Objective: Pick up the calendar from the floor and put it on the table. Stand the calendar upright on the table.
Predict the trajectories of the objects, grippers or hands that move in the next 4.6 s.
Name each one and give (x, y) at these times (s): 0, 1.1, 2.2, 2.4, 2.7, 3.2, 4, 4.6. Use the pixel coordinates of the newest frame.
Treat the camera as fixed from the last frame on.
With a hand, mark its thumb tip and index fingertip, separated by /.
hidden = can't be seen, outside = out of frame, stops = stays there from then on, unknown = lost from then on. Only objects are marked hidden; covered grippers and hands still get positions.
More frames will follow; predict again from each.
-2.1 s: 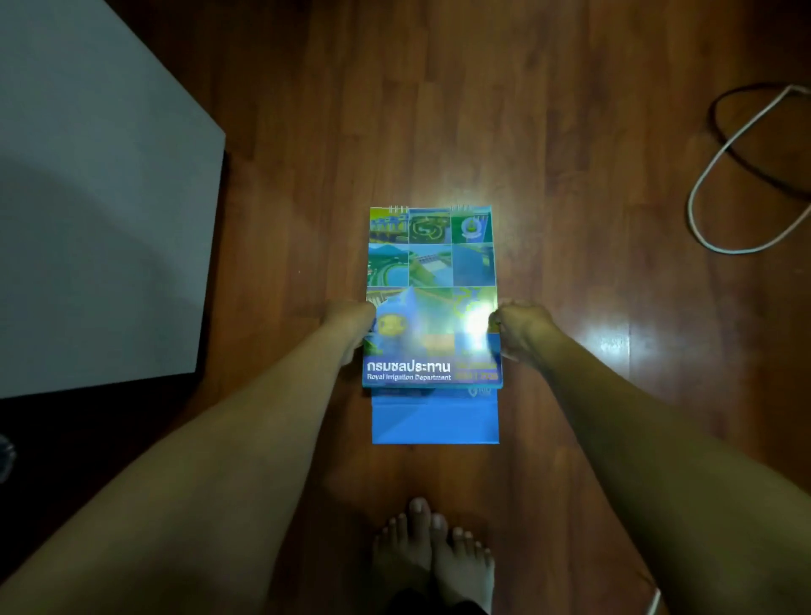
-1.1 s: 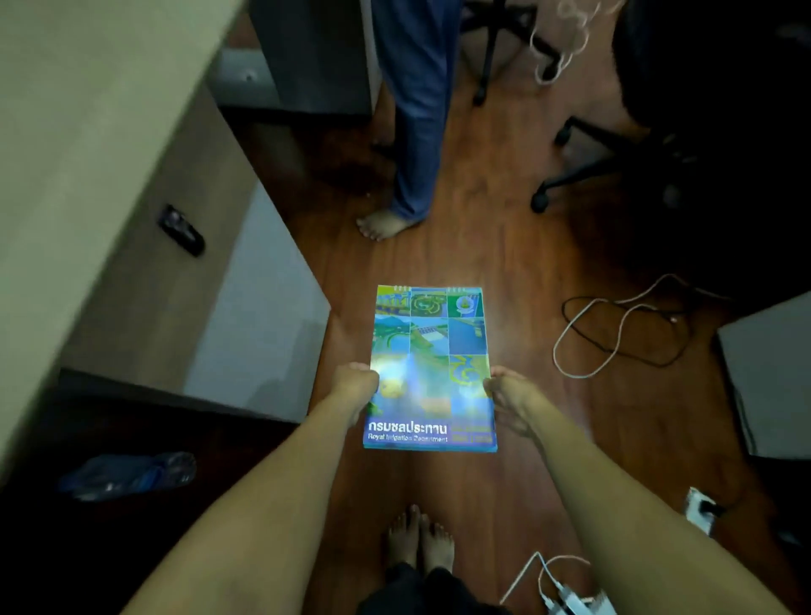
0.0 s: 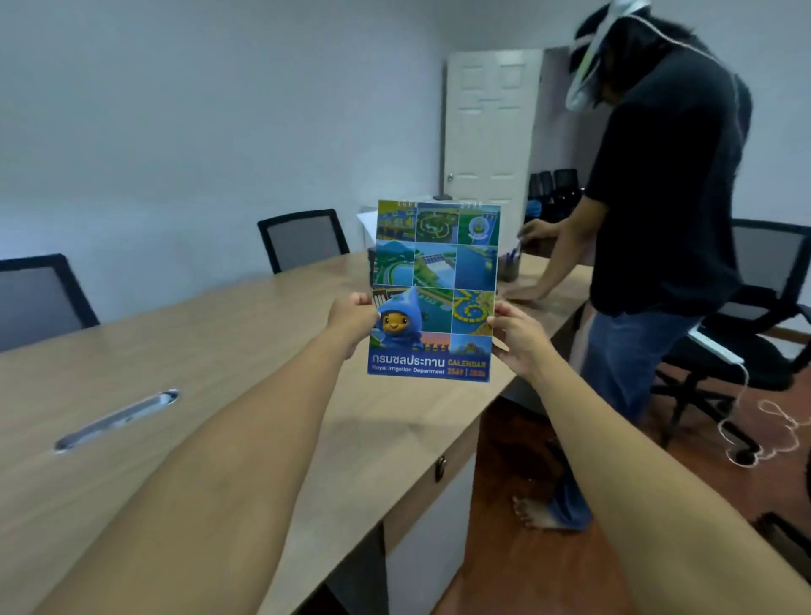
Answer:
blue spiral-bound desk calendar: (435, 290) (27, 385) (96, 420) (100, 423) (103, 416) (100, 449) (100, 454) (95, 463)
left hand: (373, 319)/(380, 311) outside outside outside/(16, 447) (9, 470)/(22, 455) (9, 522)/(24, 489) (21, 499)/(8, 509) (19, 462)/(27, 476)
right hand: (488, 326)/(482, 310) (120, 384)/(100, 370) (171, 401)/(150, 394) (175, 397)/(152, 390) (177, 399)/(157, 390) (177, 436)/(160, 425) (163, 449)/(156, 428) (165, 466)/(152, 460)

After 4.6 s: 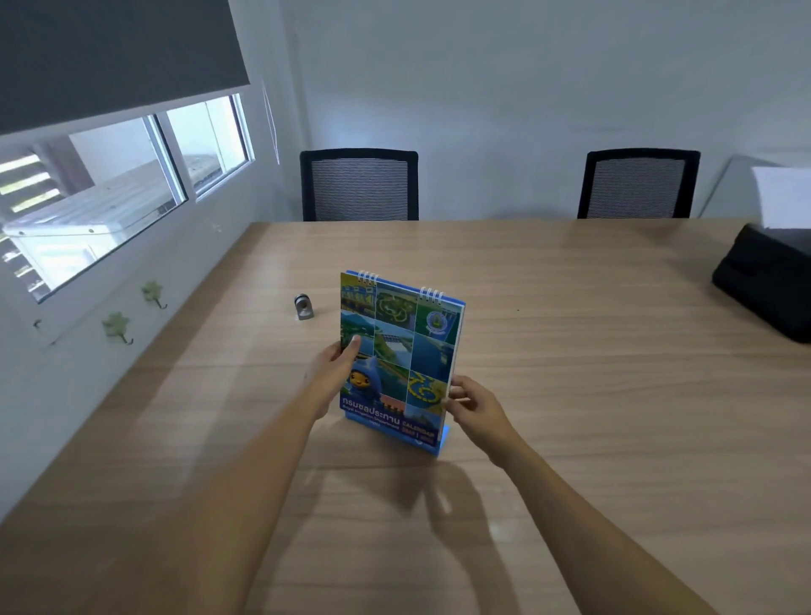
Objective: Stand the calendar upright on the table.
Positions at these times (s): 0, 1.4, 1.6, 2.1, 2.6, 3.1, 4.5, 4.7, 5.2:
blue spiral-bound desk calendar: (398, 361) (349, 376) (352, 374) (350, 369) (349, 369) (343, 369) stops
left hand: (358, 333)/(357, 342) (351, 401)/(335, 345) (356, 396)/(337, 337) (354, 394)/(336, 335) (351, 392)/(335, 337) (351, 390)/(336, 345) (349, 385)/(336, 336) (350, 383)/(340, 336) (339, 384)/(327, 334)
right hand: (443, 398)/(436, 385) (358, 428)/(353, 365) (354, 425)/(353, 369) (361, 420)/(352, 369) (360, 412)/(346, 369) (356, 416)/(346, 377) (348, 417)/(346, 365) stops

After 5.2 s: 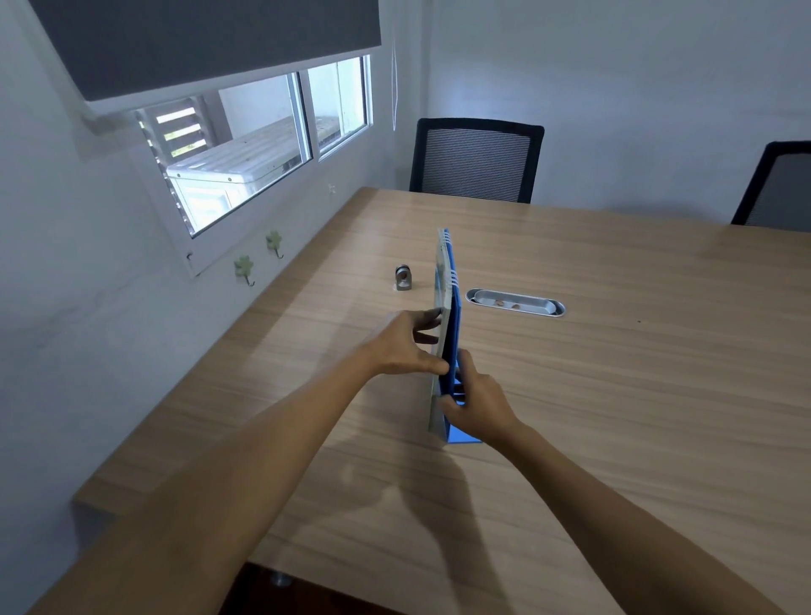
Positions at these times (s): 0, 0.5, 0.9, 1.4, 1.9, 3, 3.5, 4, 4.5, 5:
blue spiral-bound desk calendar: (449, 344) (438, 337) (433, 331) (438, 330) (445, 333) (470, 354) (465, 352) (461, 342) (473, 347) (495, 350)
left hand: (443, 365)/(435, 311) (436, 353)/(426, 317) (431, 335)/(424, 309) (455, 326)/(430, 294) (458, 316)/(446, 307) (479, 381)/(463, 323) (460, 316)/(442, 309) (430, 246)/(459, 283) (397, 271)/(428, 303) (429, 314)/(448, 313)
right hand: (442, 393)/(446, 343) (446, 375)/(446, 338) (455, 360)/(450, 331) (457, 363)/(455, 331) (461, 362)/(459, 331) (505, 409)/(504, 369) (502, 410)/(533, 377) (447, 371)/(508, 367) (546, 331)/(553, 332) (551, 362)/(572, 349)

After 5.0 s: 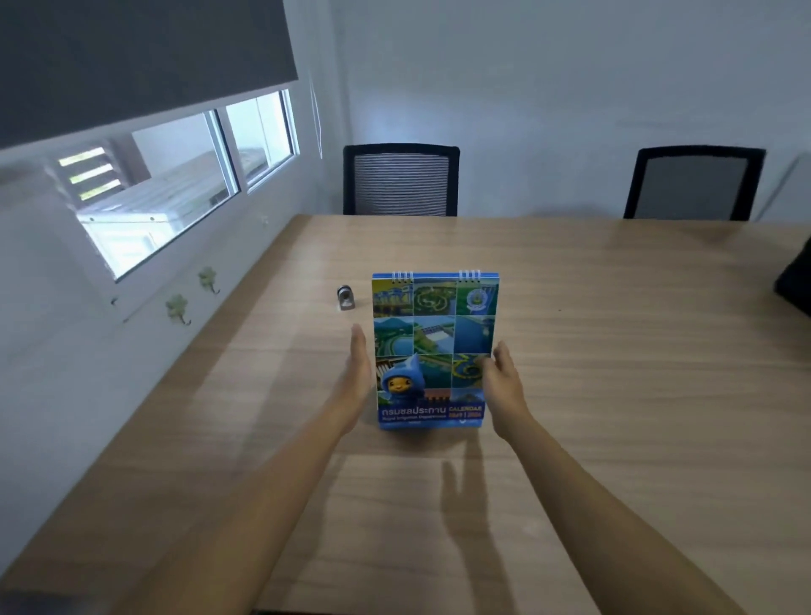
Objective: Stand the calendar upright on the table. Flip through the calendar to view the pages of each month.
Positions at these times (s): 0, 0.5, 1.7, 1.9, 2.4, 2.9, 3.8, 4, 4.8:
blue spiral-bound desk calendar: (433, 351) (433, 355) (440, 370) (439, 372) (438, 366) (435, 358) (436, 367) (437, 369) (438, 374)
left hand: (367, 326)/(386, 323) (380, 334)/(403, 354) (386, 350)/(386, 357) (379, 339)/(381, 343) (386, 239)/(391, 219) (410, 284)/(398, 258) (382, 326)/(383, 332) (367, 352)/(389, 382) (384, 229)/(410, 243)
right hand: (484, 354)/(501, 341) (482, 360)/(490, 351) (499, 361)/(499, 372) (510, 344)/(505, 356) (480, 265)/(484, 236) (468, 291)/(487, 257) (487, 347)/(480, 342) (502, 369)/(482, 374) (535, 269)/(487, 258)

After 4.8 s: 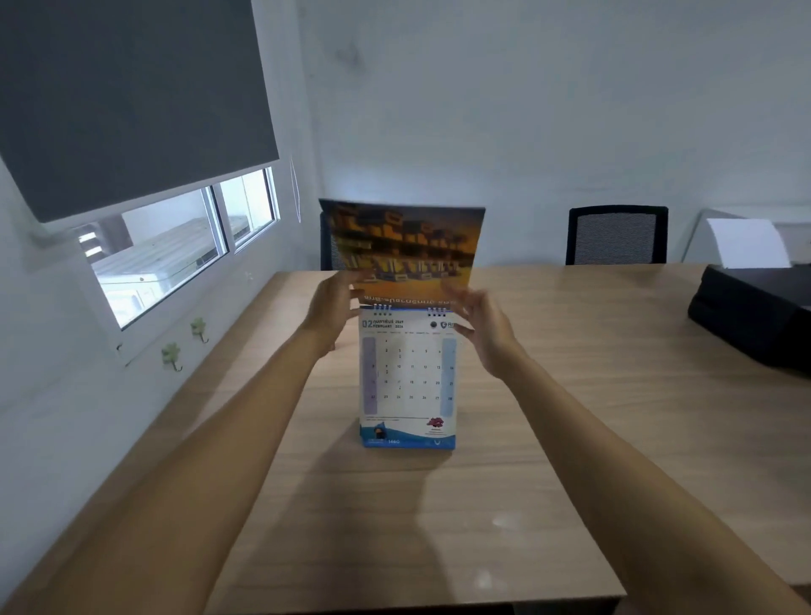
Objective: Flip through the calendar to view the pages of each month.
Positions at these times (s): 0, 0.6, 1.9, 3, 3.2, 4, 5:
left hand: (363, 268)/(382, 277) (384, 316)/(377, 286) (379, 376)/(371, 384) (376, 287)/(380, 297) (373, 299)/(372, 303) (359, 356)/(371, 366) (340, 304)/(362, 313)
right hand: (474, 293)/(440, 288) (432, 320)/(443, 296) (453, 391)/(443, 382) (450, 321)/(450, 295) (453, 328)/(447, 304) (454, 382)/(445, 385) (482, 312)/(453, 315)

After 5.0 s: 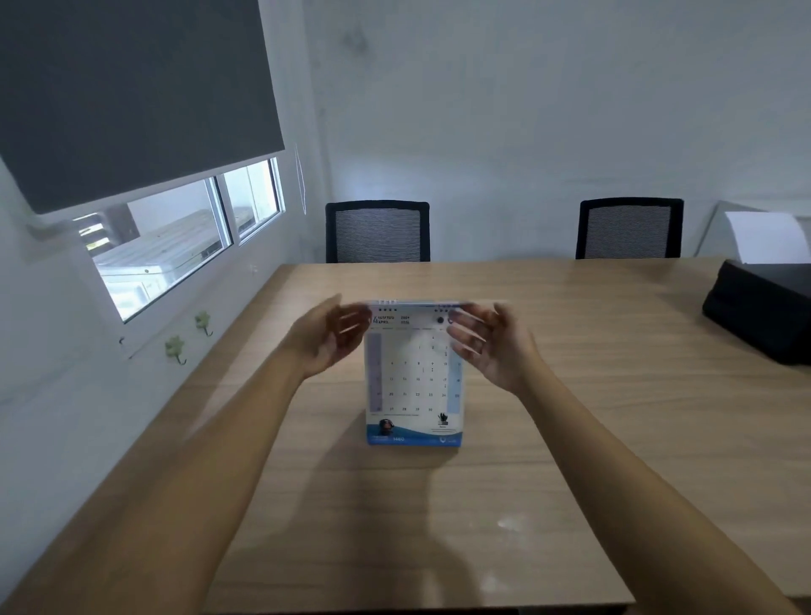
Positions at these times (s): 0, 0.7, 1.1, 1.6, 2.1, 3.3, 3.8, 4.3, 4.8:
left hand: (343, 299)/(366, 309) (376, 335)/(374, 296) (398, 366)/(360, 349) (370, 376)/(364, 382) (317, 295)/(373, 318) (402, 313)/(369, 281) (402, 348)/(379, 349) (369, 354)/(361, 373) (366, 271)/(381, 280)
right hand: (490, 309)/(460, 311) (449, 324)/(453, 295) (453, 372)/(473, 356) (462, 377)/(455, 373) (501, 323)/(469, 332) (442, 319)/(470, 289) (447, 373)/(449, 364) (484, 361)/(471, 376) (453, 278)/(447, 275)

